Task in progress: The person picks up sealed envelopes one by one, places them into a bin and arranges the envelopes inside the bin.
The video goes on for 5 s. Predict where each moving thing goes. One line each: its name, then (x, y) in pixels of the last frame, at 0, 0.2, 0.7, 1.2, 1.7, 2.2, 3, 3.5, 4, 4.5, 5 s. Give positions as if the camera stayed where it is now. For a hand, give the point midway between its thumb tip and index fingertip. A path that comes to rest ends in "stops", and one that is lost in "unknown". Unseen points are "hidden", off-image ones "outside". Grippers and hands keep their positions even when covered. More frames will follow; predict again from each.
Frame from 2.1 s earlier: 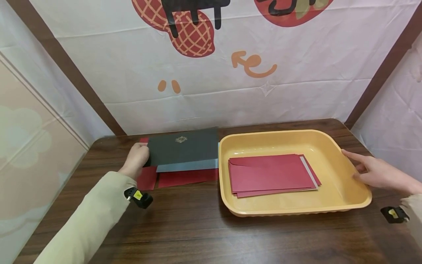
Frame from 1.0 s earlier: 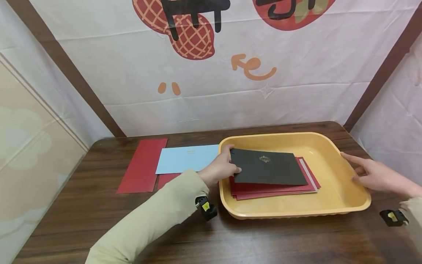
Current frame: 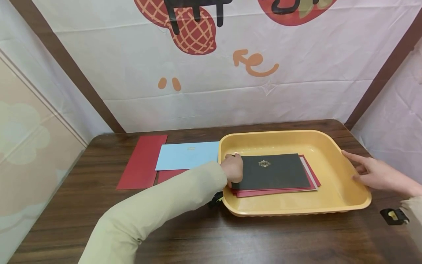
light blue envelope: (189, 155) (189, 155) (189, 155) (189, 155) (190, 156) (187, 160) (180, 164) (179, 161) (179, 146) (230, 154) (261, 163)
left hand: (231, 164) (231, 164) (231, 160) (200, 150) (169, 154) (159, 160) (146, 163) (138, 158) (136, 146) (183, 149) (218, 156)

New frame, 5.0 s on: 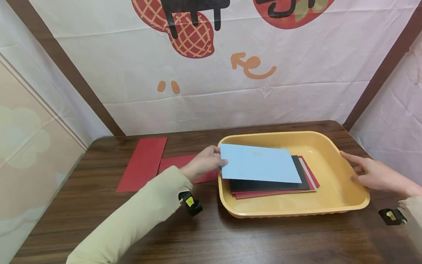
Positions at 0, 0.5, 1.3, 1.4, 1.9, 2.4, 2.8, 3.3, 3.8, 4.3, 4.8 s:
light blue envelope: (259, 164) (266, 169) (268, 173) stops
red envelope: (185, 164) (185, 164) (185, 164) (185, 164) (185, 164) (185, 164) (185, 164) (187, 169) (183, 174) (178, 175) (176, 175)
left hand: (217, 158) (223, 159) (227, 163) (228, 163) (228, 165) (210, 145) (172, 146) (166, 165) (158, 172) (149, 172) (142, 169)

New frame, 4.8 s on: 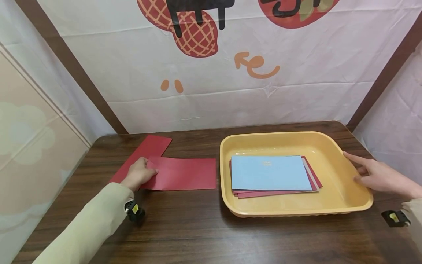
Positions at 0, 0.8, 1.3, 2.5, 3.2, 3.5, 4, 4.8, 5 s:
red envelope: (179, 174) (178, 164) (186, 160) (266, 164) (271, 169) stops
left hand: (145, 167) (136, 158) (144, 157) (225, 154) (231, 157) (231, 159) (232, 164) (226, 156) (201, 154)

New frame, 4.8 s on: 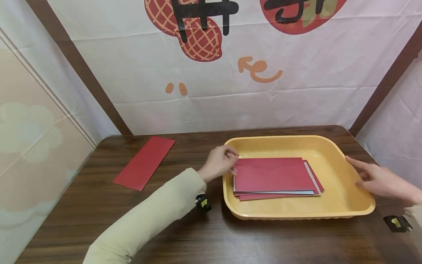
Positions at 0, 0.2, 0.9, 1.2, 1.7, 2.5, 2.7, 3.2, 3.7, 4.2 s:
red envelope: (145, 163) (145, 163) (146, 162) (147, 162) (152, 166) (149, 174) (148, 176) stops
left hand: (228, 158) (204, 156) (148, 169) (141, 176) (159, 178) (168, 176) (171, 170) (172, 167) (135, 161) (120, 172)

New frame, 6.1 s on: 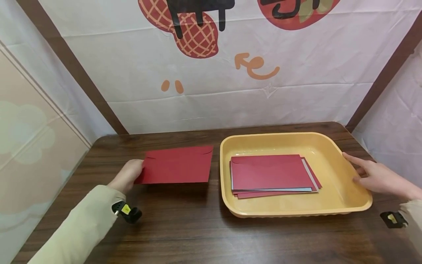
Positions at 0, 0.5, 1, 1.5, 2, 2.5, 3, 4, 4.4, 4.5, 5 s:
red envelope: (175, 165) (211, 159) (245, 161) (264, 164) (269, 168) stops
left hand: (140, 167) (169, 161) (200, 153) (221, 154) (229, 157) (233, 163) (233, 166) (186, 164) (164, 163) (160, 163) unknown

